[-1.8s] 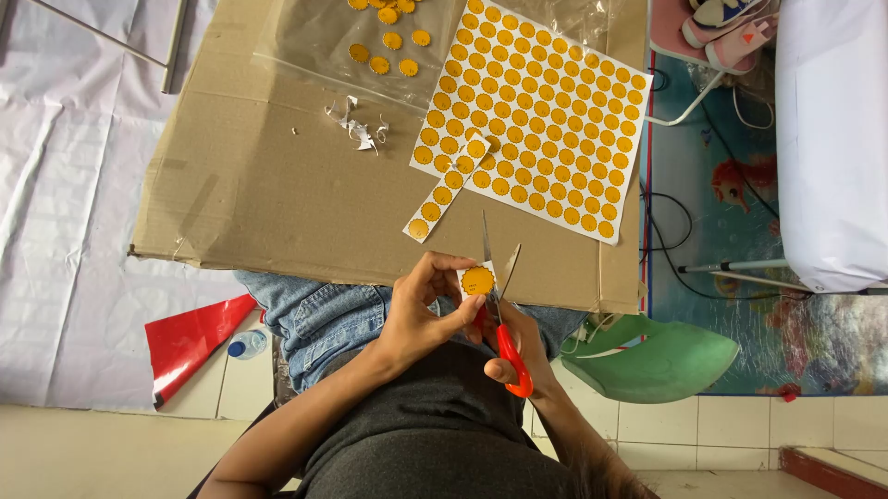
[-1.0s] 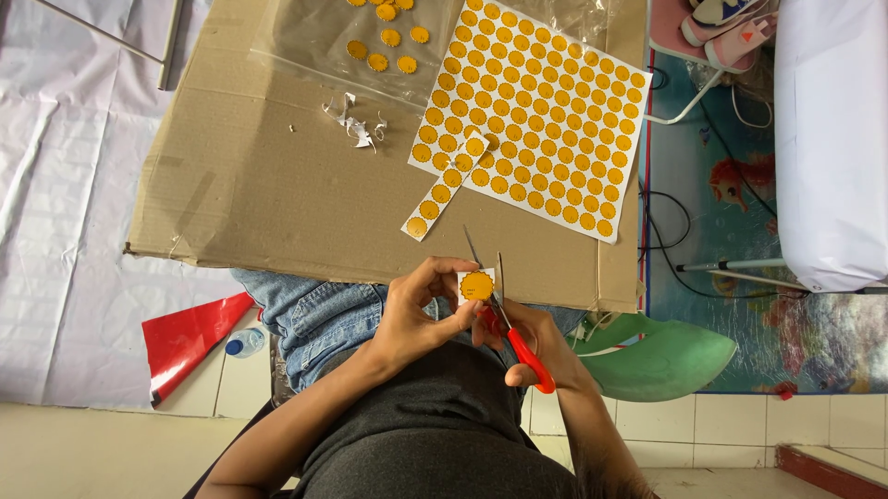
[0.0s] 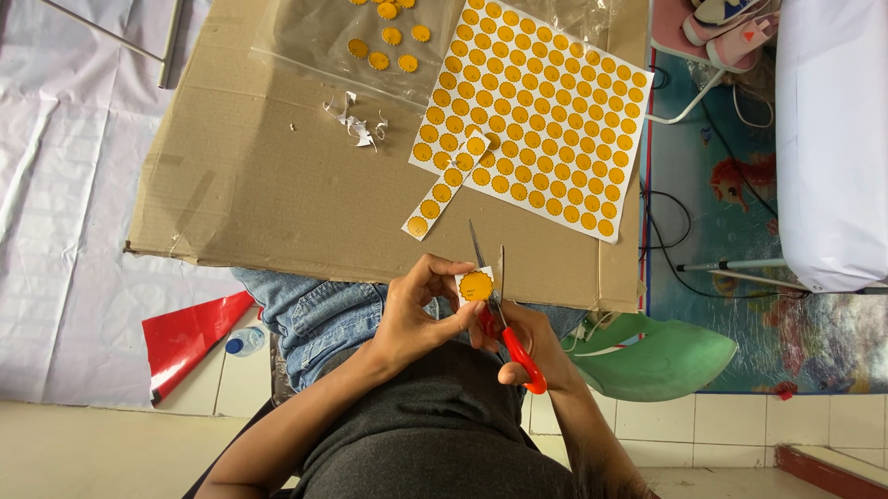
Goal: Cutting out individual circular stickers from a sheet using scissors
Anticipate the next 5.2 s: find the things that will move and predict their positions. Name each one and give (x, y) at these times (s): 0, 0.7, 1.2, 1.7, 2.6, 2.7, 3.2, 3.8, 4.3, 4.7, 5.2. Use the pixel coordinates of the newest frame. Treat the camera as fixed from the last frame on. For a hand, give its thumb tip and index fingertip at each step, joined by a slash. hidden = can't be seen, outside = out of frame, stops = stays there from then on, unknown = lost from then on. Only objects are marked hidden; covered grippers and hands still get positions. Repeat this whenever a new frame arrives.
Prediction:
right hand: (495, 386)/(475, 332) (488, 384)/(472, 333) (485, 382)/(473, 333) (481, 377)/(473, 331) (507, 388)/(490, 339) (508, 387)/(495, 342) (512, 384)/(496, 336) (506, 379)/(488, 325) (505, 377)/(485, 318) (498, 374)/(480, 315) (496, 371)/(484, 327)

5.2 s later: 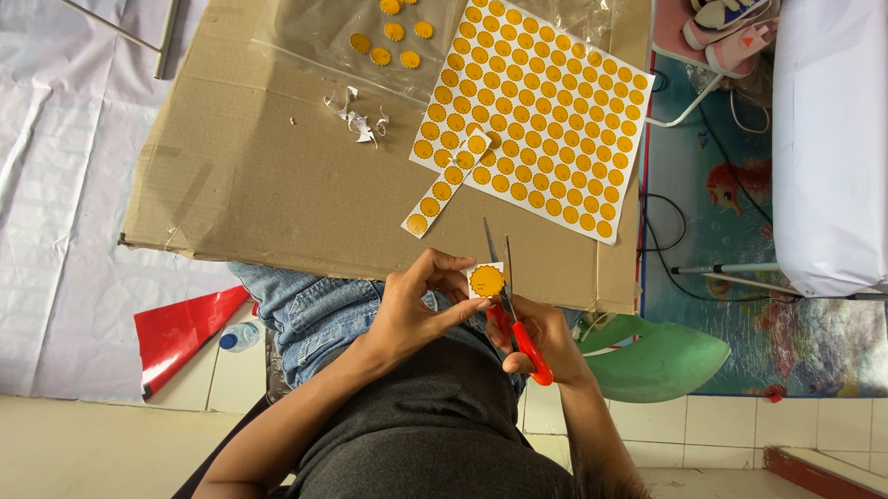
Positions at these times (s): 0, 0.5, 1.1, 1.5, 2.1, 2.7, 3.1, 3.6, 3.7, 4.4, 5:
left hand: (484, 307)/(470, 263) (485, 308)/(467, 265) (487, 310)/(468, 267) (478, 297)/(470, 250) (477, 300)/(479, 255) (477, 302)/(480, 258) (478, 304)/(480, 257) (477, 302)/(475, 266) (478, 301)/(472, 273) (479, 304)/(472, 272) (483, 297)/(481, 285)
right hand: (497, 371)/(484, 326) (491, 366)/(484, 327) (487, 361)/(488, 329) (493, 363)/(480, 309) (507, 376)/(479, 306) (514, 381)/(483, 309) (517, 381)/(486, 311) (520, 378)/(491, 309) (519, 378)/(491, 310) (515, 378)/(491, 309) (511, 377)/(483, 315)

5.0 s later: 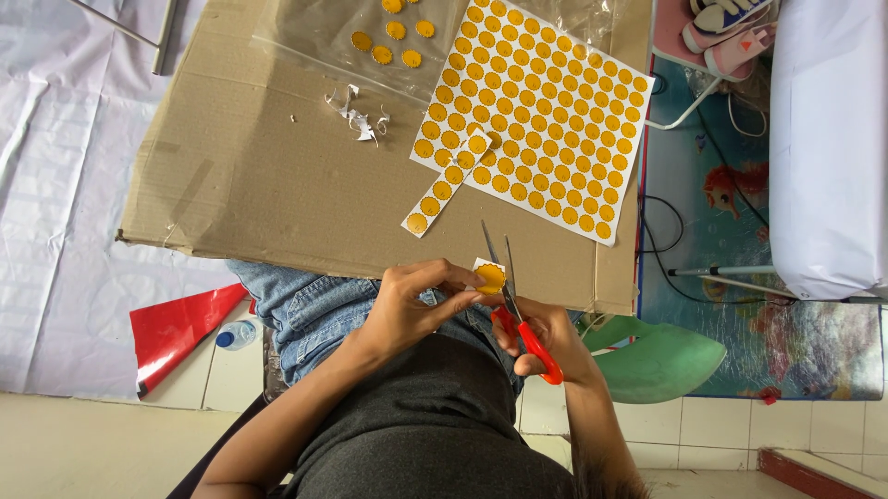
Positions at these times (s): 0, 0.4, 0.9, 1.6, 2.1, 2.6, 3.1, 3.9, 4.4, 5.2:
single yellow sticker on white square backing: (490, 277) (493, 283) (492, 286) (492, 287) (496, 291) (498, 288) (496, 287) (497, 295) (502, 291) (499, 284)
left hand: (484, 296)/(482, 285) (486, 300)/(486, 289) (486, 302)/(486, 291) (482, 303)/(486, 294) (486, 307)/(489, 297) (492, 309)/(492, 296) (491, 307)/(488, 297) (491, 315)/(490, 303) (498, 313)/(493, 302) (493, 301)/(492, 286)
right hand: (511, 377)/(484, 314) (515, 382)/(490, 329) (519, 381)/(491, 322) (519, 384)/(495, 336) (521, 388)/(499, 338) (515, 384)/(495, 331) (514, 379)/(494, 327) (513, 384)/(502, 337) stops

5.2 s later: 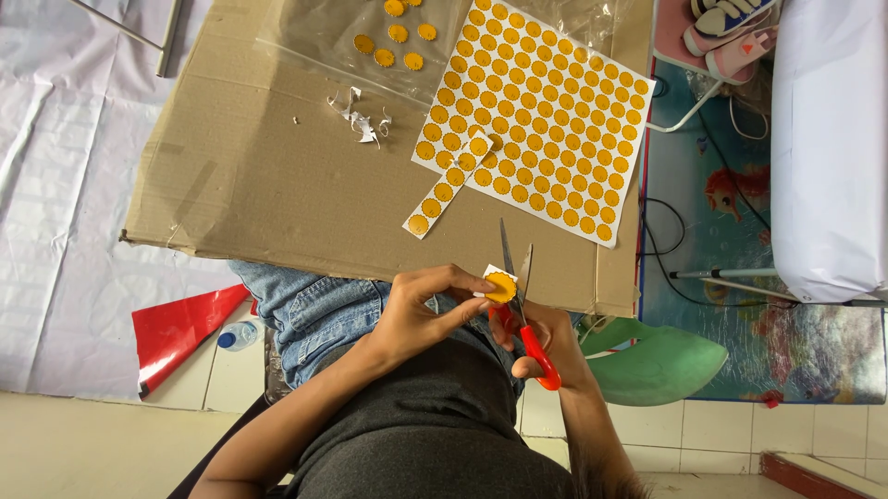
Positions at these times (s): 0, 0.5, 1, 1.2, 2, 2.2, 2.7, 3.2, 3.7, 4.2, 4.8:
red-handled scissors: (519, 308) (497, 306) (490, 308) (491, 312) (487, 305) (488, 307) (537, 270) (557, 258) (573, 263) (547, 273) (529, 297)
single yellow sticker on white square backing: (499, 286) (479, 276) (470, 276) (473, 275) (462, 274) (464, 275) (482, 295) (497, 293) (511, 297) (501, 292) (501, 304)
left hand: (494, 303)/(493, 288) (496, 296)/(481, 274) (492, 299)/(468, 280) (488, 300)/(468, 277) (489, 293)/(468, 271) (486, 293)/(461, 272) (491, 311)/(473, 260) (504, 306)/(483, 260) (508, 326)/(496, 286) (498, 303)/(481, 316) (499, 318)/(484, 311)
right hand: (503, 376)/(497, 338) (463, 355)/(475, 309) (469, 368)/(467, 308) (472, 376)/(468, 303) (455, 357)/(482, 276) (457, 366)/(471, 287) (494, 300)/(510, 258) (508, 286)/(526, 252) (522, 291)/(541, 255) (501, 311)/(514, 266) (503, 322)/(510, 279)

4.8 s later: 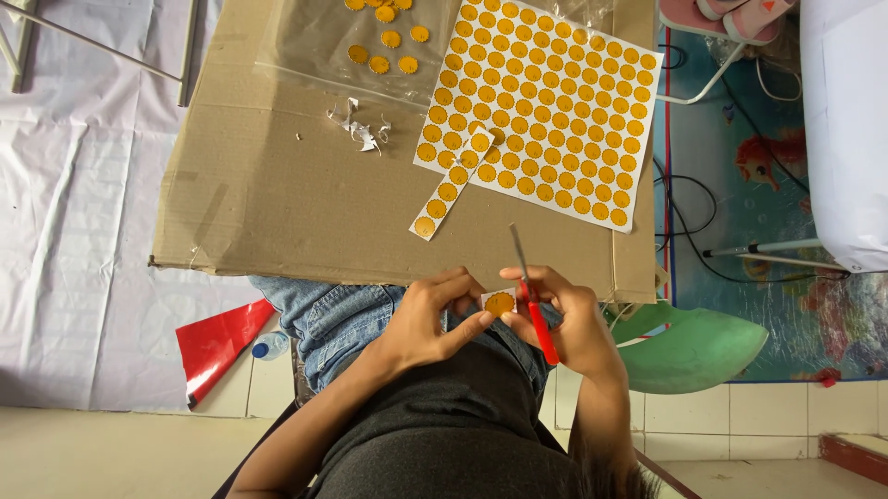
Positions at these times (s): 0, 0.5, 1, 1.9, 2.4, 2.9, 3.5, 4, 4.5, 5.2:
red-handled scissors: (529, 292) (553, 271) (494, 296) (477, 294) (485, 296) (490, 301) (492, 302) (492, 300) stops
single yellow sticker on white square backing: (499, 302) (494, 297) (420, 232) (448, 257) (458, 269) stops
left hand: (494, 317)/(481, 310) (493, 308)/(474, 315) (420, 239)/(410, 263) (455, 269)/(433, 289) (459, 277)/(434, 294) (461, 281)/(438, 294) (461, 282)/(437, 293) (462, 280)/(438, 296) stops
right hand: (504, 319)/(508, 275) (505, 309)/(517, 262) (475, 372)/(462, 300) (478, 372)/(447, 296) (480, 376)/(457, 308) (488, 382)/(462, 307) (488, 382)/(468, 316) (490, 376)/(464, 307) (487, 369)/(467, 309) (480, 369)/(467, 314)

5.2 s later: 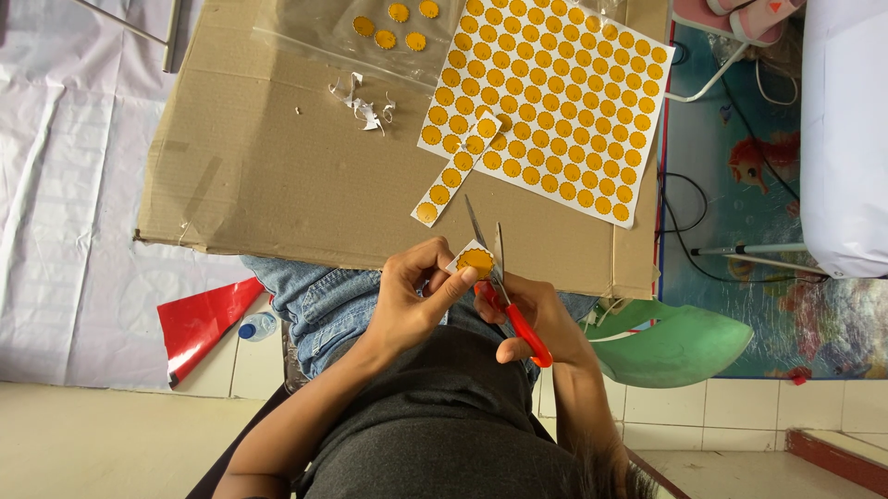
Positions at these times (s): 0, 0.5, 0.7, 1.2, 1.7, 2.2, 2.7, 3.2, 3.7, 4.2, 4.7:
red-handled scissors: (501, 287) (501, 284) (500, 282) (498, 281) (497, 287) (502, 290) (504, 292) (507, 290) (510, 288) (514, 289) (520, 283)
single yellow sticker on white square backing: (476, 262) (479, 260) (480, 260) (478, 259) (470, 260) (473, 263) (473, 265) (476, 264) (482, 266) (484, 268) (499, 262)
left hand: (476, 269)/(445, 292) (481, 268)/(449, 294) (483, 268)/(453, 295) (493, 271)/(461, 299) (468, 265)/(444, 281) (471, 270)/(450, 280) (472, 271)/(451, 280) (474, 272)/(454, 284) (481, 275)/(460, 290) (485, 278)/(463, 291) (499, 272)/(476, 289)
right hand: (490, 364)/(476, 306) (486, 359)/(478, 305) (480, 353)/(477, 302) (475, 348)/(475, 302) (499, 367)/(471, 309) (500, 372)/(481, 311) (504, 369)/(480, 306) (503, 367)/(482, 312) (505, 366)/(489, 312) stops

